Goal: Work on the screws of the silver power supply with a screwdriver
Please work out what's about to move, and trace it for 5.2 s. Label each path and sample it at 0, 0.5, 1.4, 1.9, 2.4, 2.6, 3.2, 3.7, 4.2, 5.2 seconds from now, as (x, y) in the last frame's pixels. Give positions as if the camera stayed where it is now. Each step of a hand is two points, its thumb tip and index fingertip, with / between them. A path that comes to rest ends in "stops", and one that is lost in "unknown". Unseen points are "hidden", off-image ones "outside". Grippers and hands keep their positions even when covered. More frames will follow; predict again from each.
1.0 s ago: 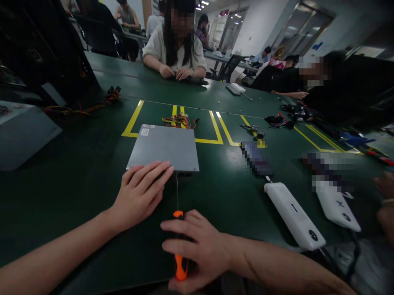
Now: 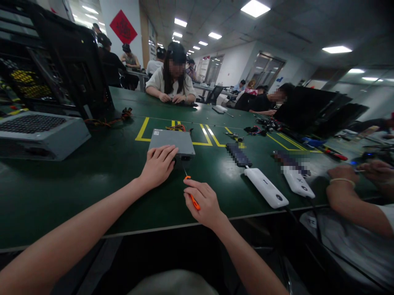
orange and black screwdriver: (188, 182) (183, 180) (189, 183) (187, 182) (187, 183) (187, 182) (190, 184) (181, 173) (181, 171) (180, 168)
left hand: (173, 160)/(180, 148) (167, 173)/(175, 156) (170, 173)/(178, 158) (175, 160)/(182, 149) (174, 161)/(180, 150) (173, 160)/(180, 150) (171, 158)/(178, 148) (168, 151)/(174, 142) stops
right hand: (188, 194)/(184, 191) (173, 203)/(176, 192) (185, 205)/(187, 202) (180, 205)/(183, 201) (180, 205)/(183, 201) (180, 203)/(183, 198) (185, 192)/(187, 186) (175, 185)/(177, 180) (174, 182)/(178, 177) (176, 181)/(178, 177)

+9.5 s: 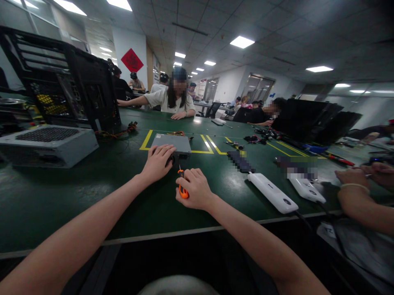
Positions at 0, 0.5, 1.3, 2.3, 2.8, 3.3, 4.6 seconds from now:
right hand: (177, 190)/(179, 184) (183, 186)/(185, 177) (177, 187)/(179, 185) (175, 191)/(178, 185) (177, 187)/(181, 183) stops

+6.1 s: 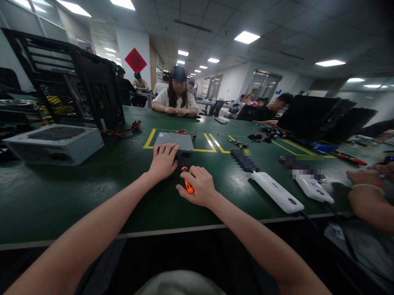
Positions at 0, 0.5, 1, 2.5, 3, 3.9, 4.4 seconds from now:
right hand: (179, 185)/(182, 178) (180, 184)/(182, 177) (182, 181)/(184, 175) (182, 185)/(183, 180) (182, 185)/(184, 180) (180, 181)/(184, 175) (183, 172)/(186, 167)

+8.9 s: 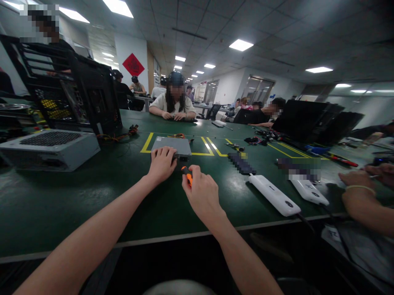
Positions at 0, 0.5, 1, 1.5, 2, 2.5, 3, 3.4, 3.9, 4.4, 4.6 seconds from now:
right hand: (186, 176)/(188, 173) (182, 177)/(183, 176) (184, 179)/(184, 177) (184, 180)/(182, 178) (182, 181)/(181, 180) (182, 180)/(183, 177) (180, 179)/(183, 175) (182, 181)/(183, 176) (181, 177)/(184, 173) (182, 177)/(184, 174) (183, 180)/(182, 178)

